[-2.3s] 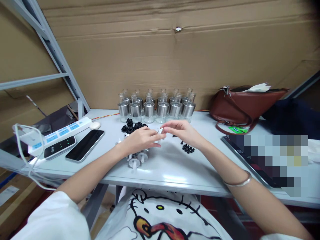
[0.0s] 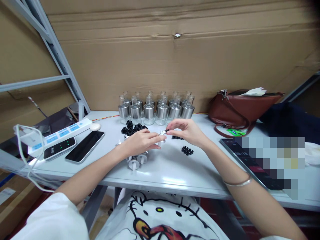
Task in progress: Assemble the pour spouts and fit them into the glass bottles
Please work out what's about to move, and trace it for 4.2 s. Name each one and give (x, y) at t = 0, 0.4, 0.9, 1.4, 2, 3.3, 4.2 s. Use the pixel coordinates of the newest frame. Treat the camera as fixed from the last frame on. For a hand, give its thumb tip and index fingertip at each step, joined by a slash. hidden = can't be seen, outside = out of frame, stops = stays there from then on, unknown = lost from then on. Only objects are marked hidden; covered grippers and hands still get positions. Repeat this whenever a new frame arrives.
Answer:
silver metal pour spout: (162, 133) (163, 134) (164, 135) (165, 136) (161, 131) (167, 123) (164, 134)
small black spout cap: (166, 131) (168, 131) (169, 134) (170, 134) (169, 126) hidden hidden
round black stopper: hidden hidden hidden hidden hidden (149, 122) (159, 134)
left hand: (161, 148)/(165, 139) (161, 146)/(168, 138) (161, 149)/(171, 140) (161, 150)/(171, 140) (153, 136)/(155, 121) (148, 125)/(148, 121) (156, 138)/(158, 134)
right hand: (166, 133)/(167, 130) (168, 128)/(162, 127) (170, 134)/(163, 134) (170, 135)/(163, 134) (170, 126)/(164, 124) (169, 120)/(169, 123) (164, 133)/(166, 134)

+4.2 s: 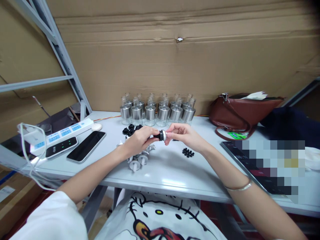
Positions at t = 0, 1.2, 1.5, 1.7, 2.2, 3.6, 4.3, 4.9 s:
silver metal pour spout: (165, 135) (160, 130) (162, 132) (161, 130) (160, 138) (159, 147) (160, 130) (159, 131)
left hand: (158, 139)/(160, 135) (158, 135)/(156, 131) (157, 139)/(162, 133) (156, 136)/(160, 131) (157, 138)/(160, 131) (154, 145)/(150, 143) (158, 138)/(160, 128) (161, 144)/(162, 132)
right hand: (165, 135)/(168, 136) (161, 132)/(159, 128) (159, 137)/(156, 130) (160, 138)/(157, 128) (161, 140)/(156, 132) (163, 148)/(158, 141) (161, 136)/(159, 130) (161, 138)/(162, 134)

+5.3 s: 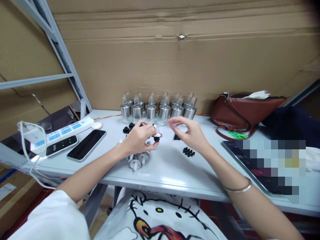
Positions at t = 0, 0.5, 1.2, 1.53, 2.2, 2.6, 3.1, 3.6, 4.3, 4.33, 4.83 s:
silver metal pour spout: (157, 133) (159, 136) (162, 133) (162, 134) (163, 132) (164, 134) (166, 140) (165, 137) (169, 141) (170, 142) (171, 147)
round black stopper: (157, 139) (158, 141) (160, 141) (161, 142) (161, 140) (162, 142) (164, 146) (163, 144) (170, 147) (171, 147) (173, 151)
black plastic spout lever: hidden (184, 135) (172, 126) (166, 126) (164, 126) (166, 128) (168, 131) (167, 129) (166, 133) (166, 133) (165, 139)
left hand: (157, 140)/(157, 137) (158, 142)/(158, 139) (160, 144)/(165, 138) (160, 144)/(164, 138) (160, 141)/(165, 134) (161, 143)/(167, 138) (163, 146)/(169, 141) (160, 144)/(167, 138) (161, 141)/(166, 138) (160, 140)/(166, 138) (161, 139)/(162, 140)
right hand: (172, 127)/(167, 125) (187, 132)/(186, 134) (175, 128)/(177, 128) (170, 130)/(172, 127) (167, 132)/(170, 131) (170, 130)/(169, 132) (171, 134)/(161, 135) (170, 130)/(161, 134) (166, 131)/(167, 143) (165, 131)/(168, 143) (165, 131)/(168, 148)

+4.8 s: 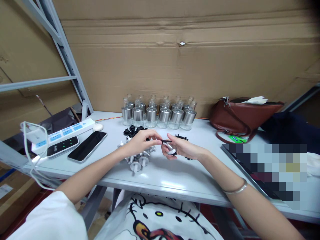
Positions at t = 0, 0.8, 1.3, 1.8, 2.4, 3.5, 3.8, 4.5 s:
left hand: (162, 141)/(162, 143) (163, 146)/(162, 143) (163, 149)/(159, 146) (162, 144)/(156, 144) (163, 145)/(155, 147) stops
right hand: (166, 134)/(168, 151) (171, 129)/(162, 149) (168, 133)/(162, 146) unknown

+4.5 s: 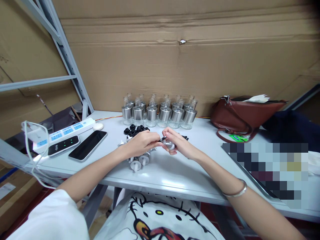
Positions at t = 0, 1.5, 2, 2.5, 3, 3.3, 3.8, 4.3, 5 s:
black plastic spout lever: (163, 139) (161, 133) (163, 136) (165, 140) (166, 141) (165, 141) (165, 143) (165, 141) (165, 140)
left hand: (163, 145)/(154, 146) (160, 135)/(161, 136) (160, 137)/(162, 138) (162, 141)/(164, 140) (161, 143)/(164, 141) (162, 144)/(163, 142) (162, 146)/(164, 145) (164, 142)/(162, 139) (162, 140)/(161, 139)
right hand: (163, 133)/(166, 139) (167, 126)/(167, 134) (167, 127)/(167, 134) (163, 132)/(167, 135) (165, 129)/(167, 137) (163, 133)/(166, 137) (168, 145)/(168, 137) (168, 142)/(169, 136) (168, 140)/(169, 136)

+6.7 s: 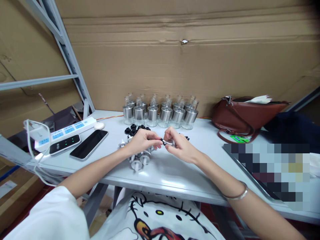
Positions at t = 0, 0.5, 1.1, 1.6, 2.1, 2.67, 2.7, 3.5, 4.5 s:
silver metal pour spout: (170, 142) (171, 143) (177, 138) (209, 104) (208, 95) (230, 87) (227, 89) (182, 114) (178, 128)
round black stopper: hidden hidden hidden hidden hidden (227, 92) (224, 95) (181, 120) (176, 131)
black plastic spout lever: (163, 142) (164, 142) (171, 135) (212, 99) (214, 93) (237, 79) (233, 82) (187, 106) (180, 124)
glass bottle with steel sleeve: (190, 117) (190, 117) (190, 117) (190, 117) (190, 117) (194, 118) (191, 121) (171, 149) (168, 152)
left hand: (163, 143)/(160, 144) (164, 144)/(161, 145) (159, 136)/(160, 139) (158, 139)/(158, 141) (159, 141)/(159, 143) (163, 143)/(168, 134) (164, 145)/(170, 135) (169, 158)/(179, 149) (169, 157)/(173, 152)
right hand: (167, 146)/(169, 141) (165, 147)/(167, 140) (170, 137)/(165, 137) (200, 103)/(213, 93) (203, 92)/(217, 88) (222, 81)/(242, 68) (218, 84)/(237, 71) (185, 113)/(190, 95) (171, 140)/(176, 123)

